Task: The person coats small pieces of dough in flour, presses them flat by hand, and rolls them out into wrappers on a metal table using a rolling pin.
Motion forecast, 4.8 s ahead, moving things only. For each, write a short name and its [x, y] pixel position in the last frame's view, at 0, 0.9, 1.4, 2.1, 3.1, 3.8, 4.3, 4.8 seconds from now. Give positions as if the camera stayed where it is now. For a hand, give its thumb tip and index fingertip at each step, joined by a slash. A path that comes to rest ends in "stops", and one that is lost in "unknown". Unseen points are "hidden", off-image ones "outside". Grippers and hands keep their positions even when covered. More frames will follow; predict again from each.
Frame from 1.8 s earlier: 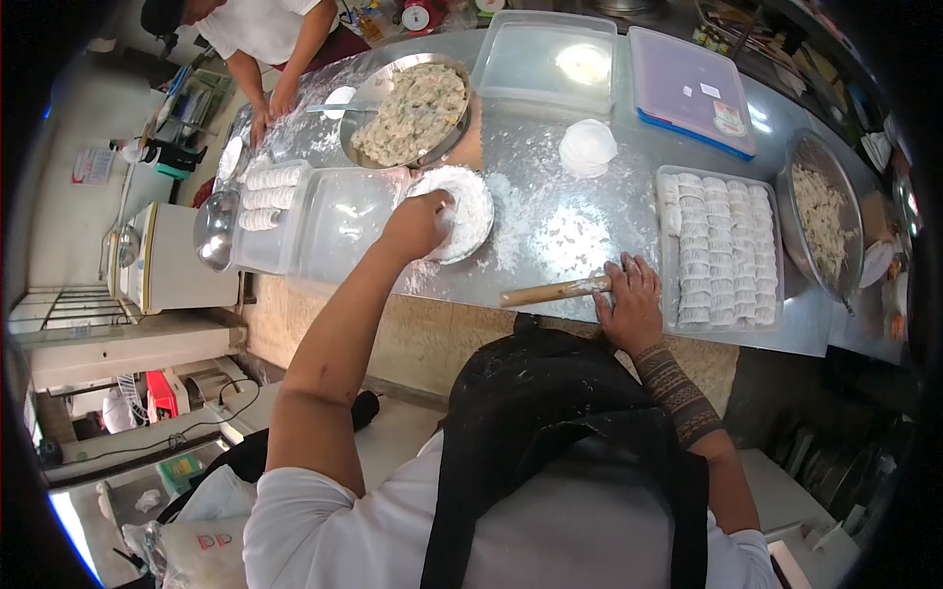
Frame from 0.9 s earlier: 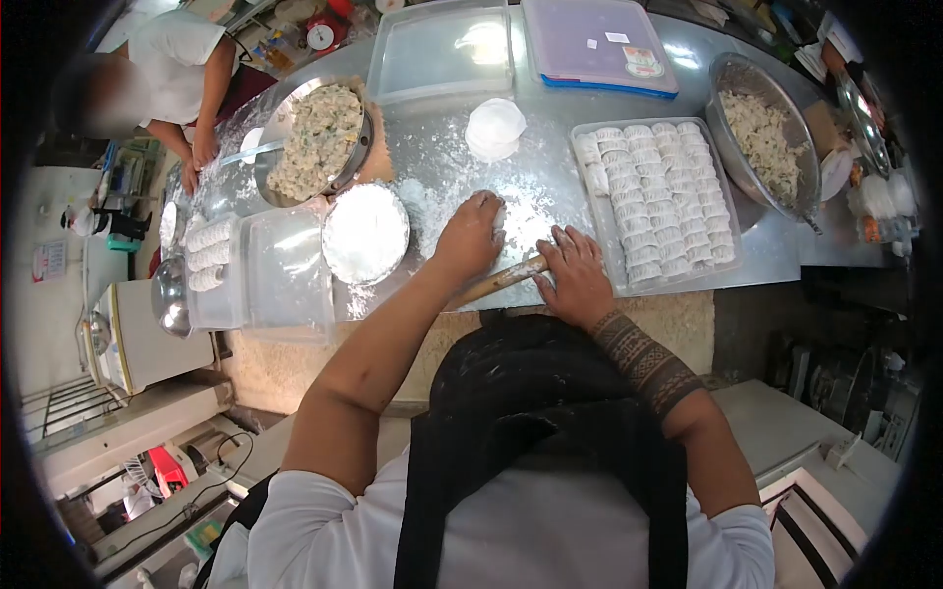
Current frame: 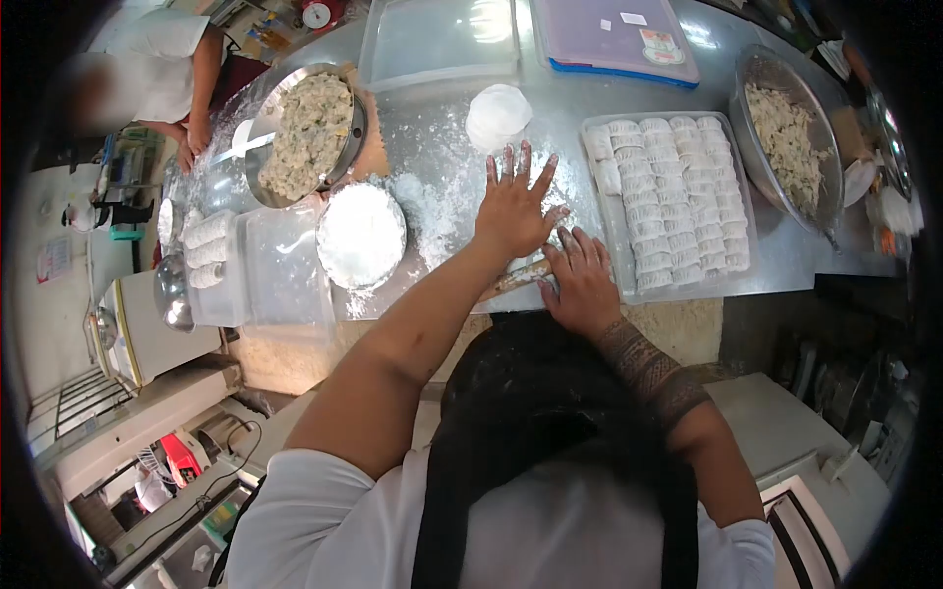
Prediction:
wooden rolling pin: [519, 277] [503, 283] [501, 284] [488, 263] [479, 261] [499, 304] stops
small white dough piece: hidden hidden [512, 232] [494, 222] [498, 242] [498, 244] [495, 247] [490, 253]
left hand: [564, 210]/[553, 158] [497, 227]/[509, 210] [508, 238]/[501, 221] [490, 231]/[485, 202] [477, 232]/[480, 219] [479, 252]/[486, 241] [478, 249]/[488, 233] [471, 246]/[480, 234]
right hand: [545, 282]/[550, 245] [546, 282]/[548, 246] [555, 272]/[547, 245] [496, 211]/[491, 163] [483, 206]/[481, 158] [535, 276]/[527, 231] stops

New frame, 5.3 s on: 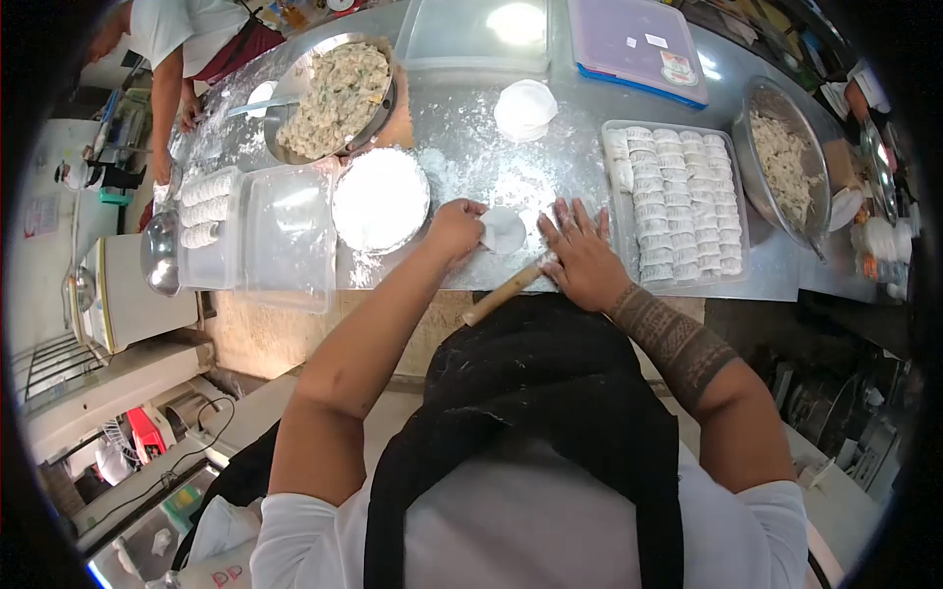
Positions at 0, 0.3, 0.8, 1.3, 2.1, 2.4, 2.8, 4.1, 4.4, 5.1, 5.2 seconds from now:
wooden rolling pin: [510, 289] [495, 246] [510, 288] [495, 257] [502, 276] [515, 290] [512, 286] [507, 266] [510, 265] [519, 265] [518, 267]
small white dough piece: [501, 231] [505, 237] [506, 249] [496, 238] [495, 241] [537, 129] [528, 105] stops
small white dough piece: hidden hidden hidden hidden hidden hidden hidden [386, 206] [391, 210] [506, 215] [507, 214]
left hand: [485, 228]/[485, 216] [479, 229]/[480, 216] [491, 238]/[480, 232] [480, 235]/[480, 223] [486, 238]/[477, 229] [531, 119]/[528, 110] [492, 114]/[487, 100] [386, 218]/[386, 198] [389, 219]/[389, 200] [506, 229]/[507, 205] [510, 230]/[507, 206]
right hand: [543, 260]/[543, 212] [494, 198]/[490, 155] [543, 264]/[543, 215] [503, 207]/[497, 166] [524, 236]/[524, 188] [550, 278]/[558, 235] [550, 277]/[558, 236] [553, 268]/[564, 234] stops

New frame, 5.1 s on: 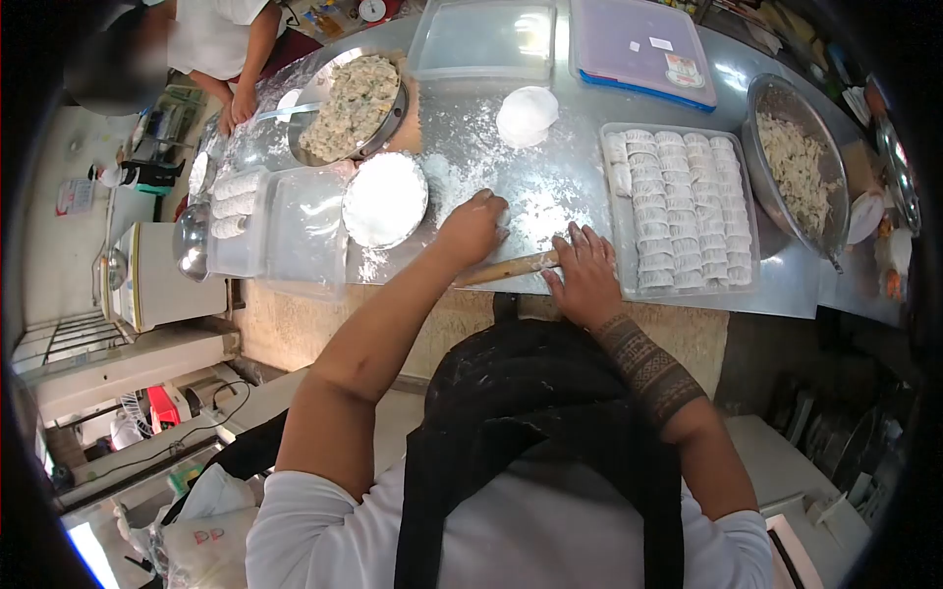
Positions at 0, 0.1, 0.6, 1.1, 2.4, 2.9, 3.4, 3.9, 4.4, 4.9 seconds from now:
wooden rolling pin: [513, 267] [512, 268] [515, 266] [518, 265] [508, 267] [492, 241] [490, 247] stops
small white dough piece: [502, 218] [504, 217] hidden hidden [516, 216] [506, 218] [508, 243] [509, 237] stops
left hand: [502, 231]/[503, 208] [506, 232]/[504, 209] [540, 211]/[527, 163] [558, 196]/[548, 152] [519, 211]/[509, 199] [498, 221]/[497, 198] [489, 231]/[495, 218] [489, 227]/[500, 216] [490, 227]/[498, 215] [488, 229]/[488, 219]
right hand: [549, 271]/[560, 236] [549, 271]/[559, 237] [549, 272]/[559, 238] [550, 271]/[559, 237] [558, 259]/[551, 231] [509, 186]/[513, 148] [509, 203]/[508, 161] [504, 194]/[507, 152] [503, 199]/[507, 155] [508, 203]/[507, 160]

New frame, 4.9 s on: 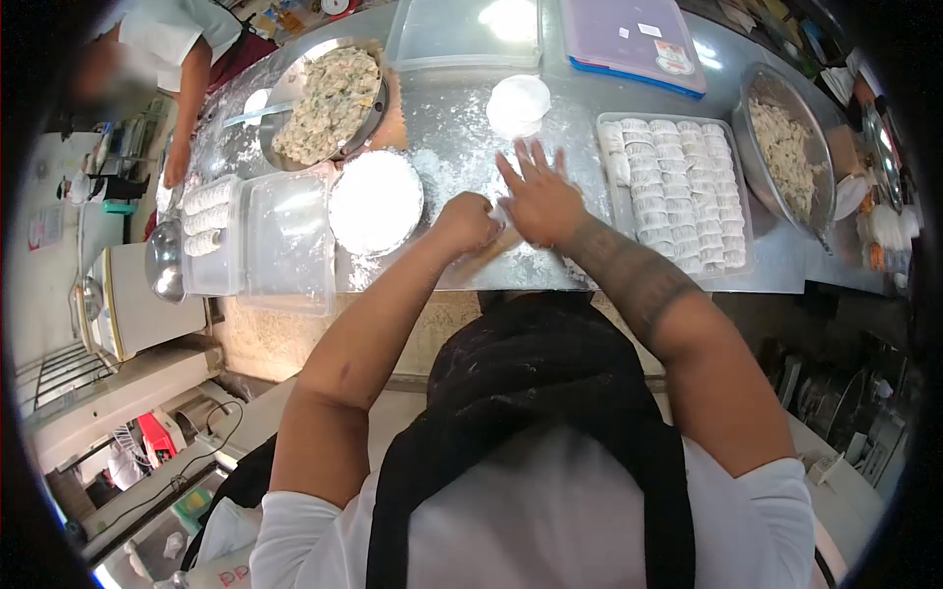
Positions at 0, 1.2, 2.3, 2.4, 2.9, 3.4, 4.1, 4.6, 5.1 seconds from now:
wooden rolling pin: [492, 247] [491, 239] [512, 278] [510, 280] [508, 273] [508, 272] [520, 270] [519, 270] [526, 267]
small white dough piece: [501, 228] [494, 217] [520, 100] stops
small white dough piece: hidden hidden [349, 162] [354, 184] [382, 197] [378, 189] [451, 187] hidden hidden
left hand: [485, 226]/[484, 214] [482, 216]/[478, 207] [351, 165]/[348, 154] [360, 190]/[354, 174] [377, 207]/[381, 191] [377, 200]/[377, 179] [461, 193]/[452, 175] [548, 202]/[533, 155] [568, 175]/[551, 133]
right hand: [506, 198]/[503, 154] [500, 188]/[498, 143] [545, 273]/[552, 229] stops

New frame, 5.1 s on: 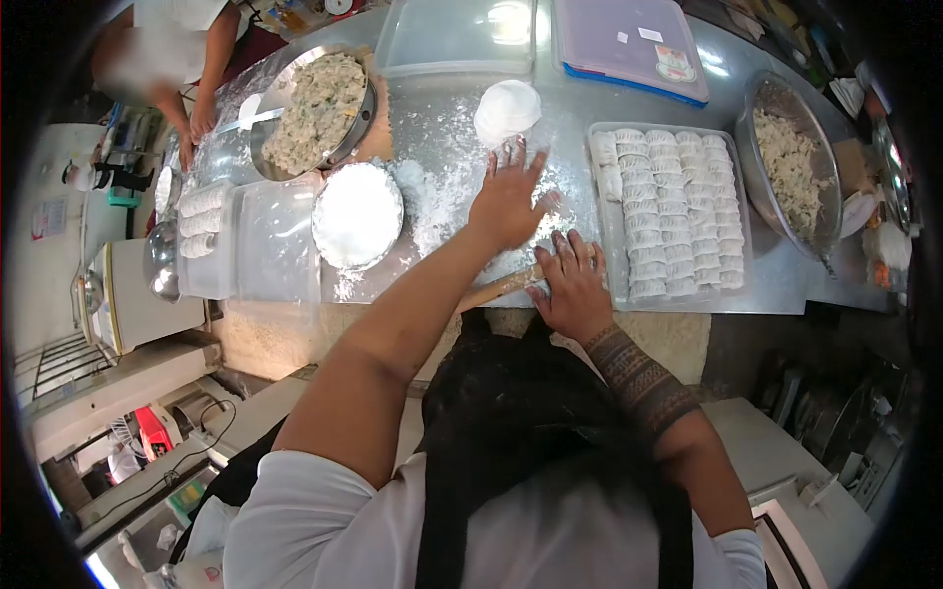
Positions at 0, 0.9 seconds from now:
left hand: [555, 190]/[539, 144] [498, 229]/[512, 211]

